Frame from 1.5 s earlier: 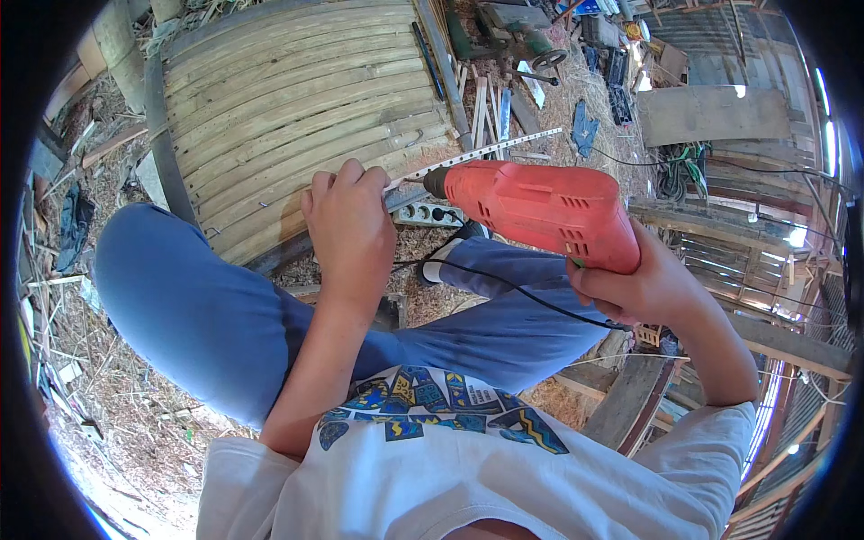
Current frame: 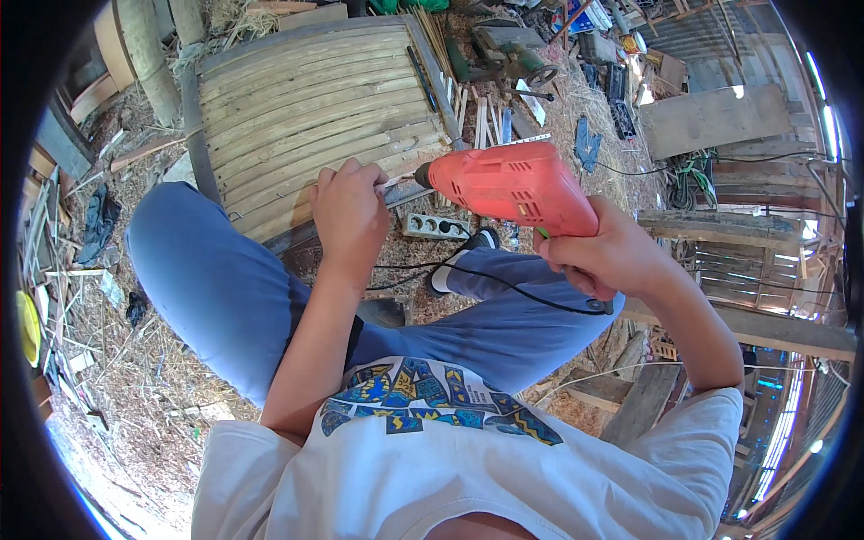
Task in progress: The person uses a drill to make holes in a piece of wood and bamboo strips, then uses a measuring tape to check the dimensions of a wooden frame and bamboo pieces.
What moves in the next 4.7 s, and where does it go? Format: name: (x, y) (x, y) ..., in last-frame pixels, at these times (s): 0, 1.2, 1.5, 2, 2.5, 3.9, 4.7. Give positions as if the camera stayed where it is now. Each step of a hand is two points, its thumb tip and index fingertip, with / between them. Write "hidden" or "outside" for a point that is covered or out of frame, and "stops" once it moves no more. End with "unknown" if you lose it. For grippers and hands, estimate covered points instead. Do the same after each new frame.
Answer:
red electric drill: (520, 188) (521, 208) (520, 205) (520, 206) (521, 205) (524, 194) (527, 189)
right hand: (544, 247)/(550, 246) (545, 277)/(537, 263) (542, 273)/(535, 259) (545, 273)/(538, 260) (547, 272)/(538, 262) (557, 261)/(552, 253) (558, 257)/(555, 248)

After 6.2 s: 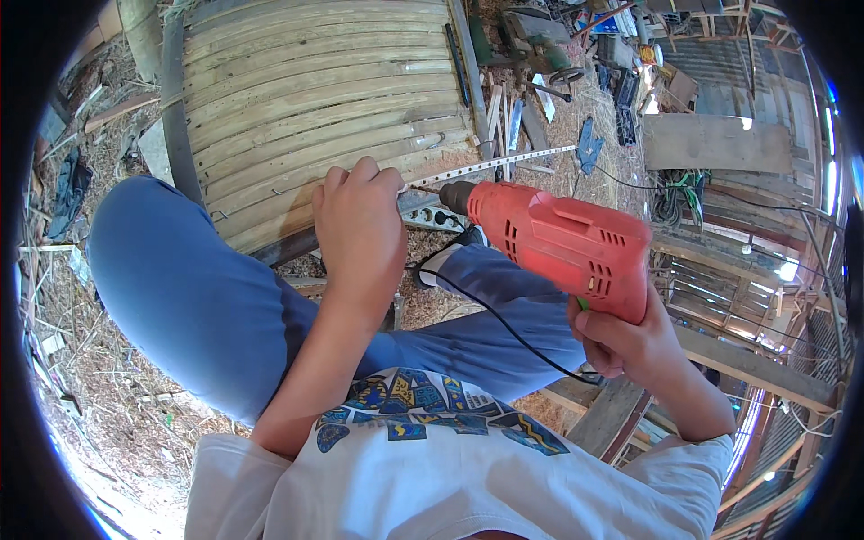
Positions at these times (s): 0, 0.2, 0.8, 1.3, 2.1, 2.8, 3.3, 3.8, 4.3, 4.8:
red electric drill: (567, 243) (566, 242) (567, 235) (563, 234) (560, 235) (558, 233) (555, 233) (552, 236) (553, 237) (558, 227)

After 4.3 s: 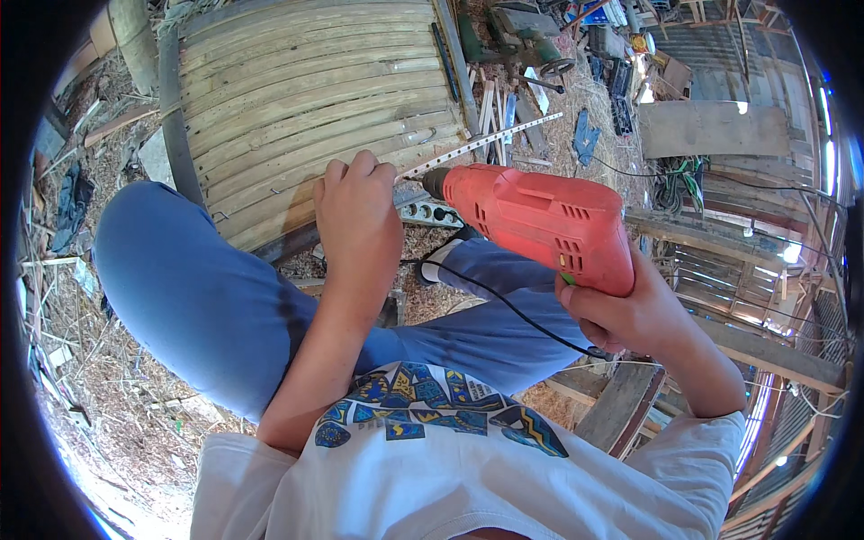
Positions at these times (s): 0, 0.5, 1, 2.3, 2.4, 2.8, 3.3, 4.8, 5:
red electric drill: (544, 220) (548, 209) (607, 209) (647, 231) (645, 231) (640, 235) (631, 228) (604, 212) (604, 218)
thin wooden strip with a row of holes: (462, 150) (459, 153) (453, 161) (584, 130) (658, 131) (648, 62) (392, 113) (371, 161) (366, 159)
left hand: (379, 187)/(389, 174) (376, 185)/(385, 174) (374, 181)/(381, 173) (716, 17)/outside (761, 60)/(730, 34) (642, 100)/(654, 92) (466, 144)/(474, 135) (452, 162)/(454, 151) (453, 160)/(455, 151)
right hand: (560, 292)/(562, 286) (573, 290)/(561, 275) (613, 293)/(596, 268) (629, 264)/(620, 248) (628, 264)/(618, 250) (623, 265)/(613, 251) (617, 262)/(605, 249) (593, 262)/(583, 244) (597, 272)/(588, 255)

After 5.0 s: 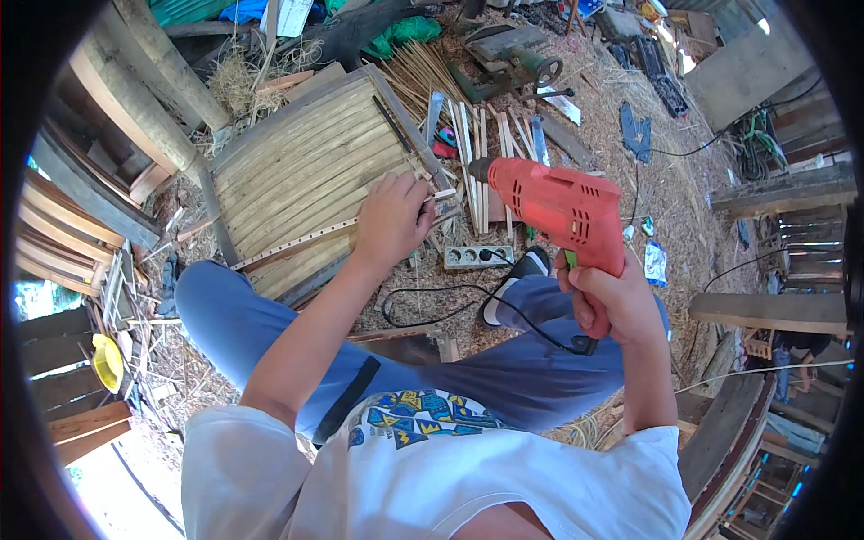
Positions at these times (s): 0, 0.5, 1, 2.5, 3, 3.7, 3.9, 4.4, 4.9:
red electric drill: (564, 207) (569, 222) (550, 220) (543, 211) (545, 211) (527, 159) (530, 152) (527, 151) (540, 150)
right hand: (573, 272)/(562, 254) (584, 294)/(574, 274) (565, 288)/(559, 272) (560, 278)/(555, 265) (562, 277)/(558, 262) (555, 215)/(555, 204) (558, 207)/(560, 197) (558, 204)/(562, 200) (573, 198)/(567, 197)

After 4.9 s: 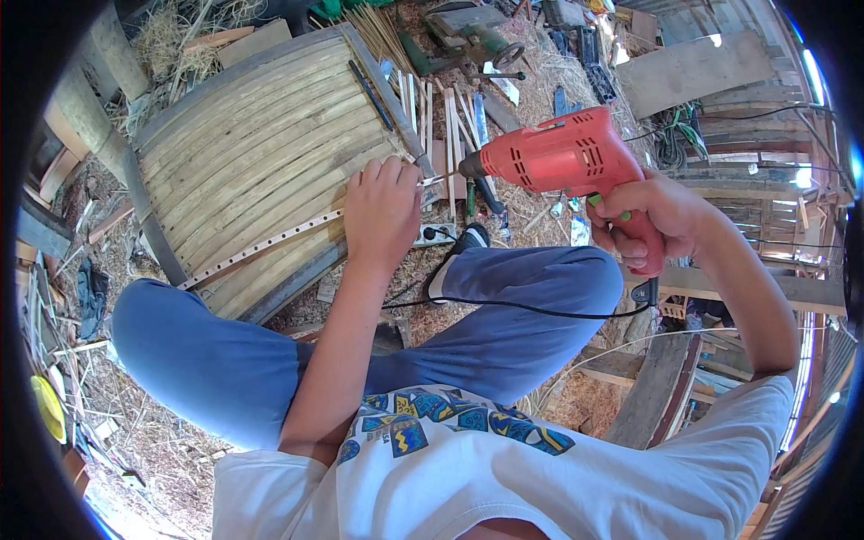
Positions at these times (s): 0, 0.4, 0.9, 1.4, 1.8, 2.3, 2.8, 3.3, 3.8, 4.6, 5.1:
red electric drill: (567, 157) (567, 156) (563, 157) (558, 158) (554, 149) (555, 146) (552, 148) stops
right hand: (601, 209)/(582, 202) (602, 208)/(586, 204) (597, 214)/(589, 208) (595, 214)/(585, 209) (594, 207)/(572, 190) (594, 203)/(573, 185) (589, 207)/(570, 191) stops

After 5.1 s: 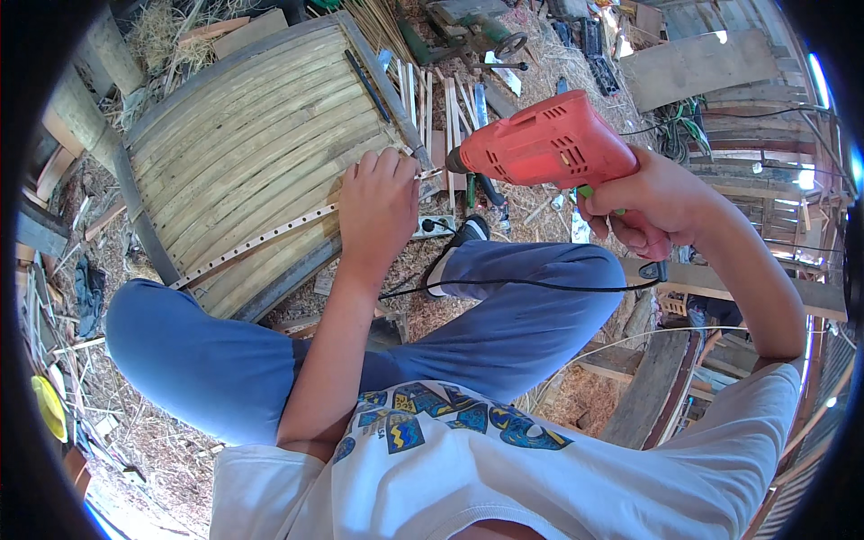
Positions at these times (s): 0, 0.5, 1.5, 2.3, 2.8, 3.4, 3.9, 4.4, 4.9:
red electric drill: (552, 143) (550, 145) (614, 153) (573, 52) (347, 84) (325, 122) (335, 139) (351, 137) (351, 137)
thin wooden strip with a row of holes: (308, 216) (307, 217) (302, 212) (100, 108) (120, 130) (119, 84) (159, 53) (235, 71) (269, 65)
left hand: (414, 181)/(413, 170) (413, 181)/(412, 170) (413, 178)/(409, 170) (106, 71)/(126, 69) (103, 89)/(117, 59) (120, 68)/(139, 37) (142, 49)/(180, 11) (202, 43)/(231, 11) (255, 59)/(260, 31)
right hand: (593, 207)/(576, 190) (592, 210)/(573, 191) (641, 223)/(615, 205) (543, 108)/(498, 89) (355, 131)/(322, 131) (330, 166)/(318, 162) (363, 178)/(370, 189) (347, 203)/(331, 200) (419, 152)/(402, 145)

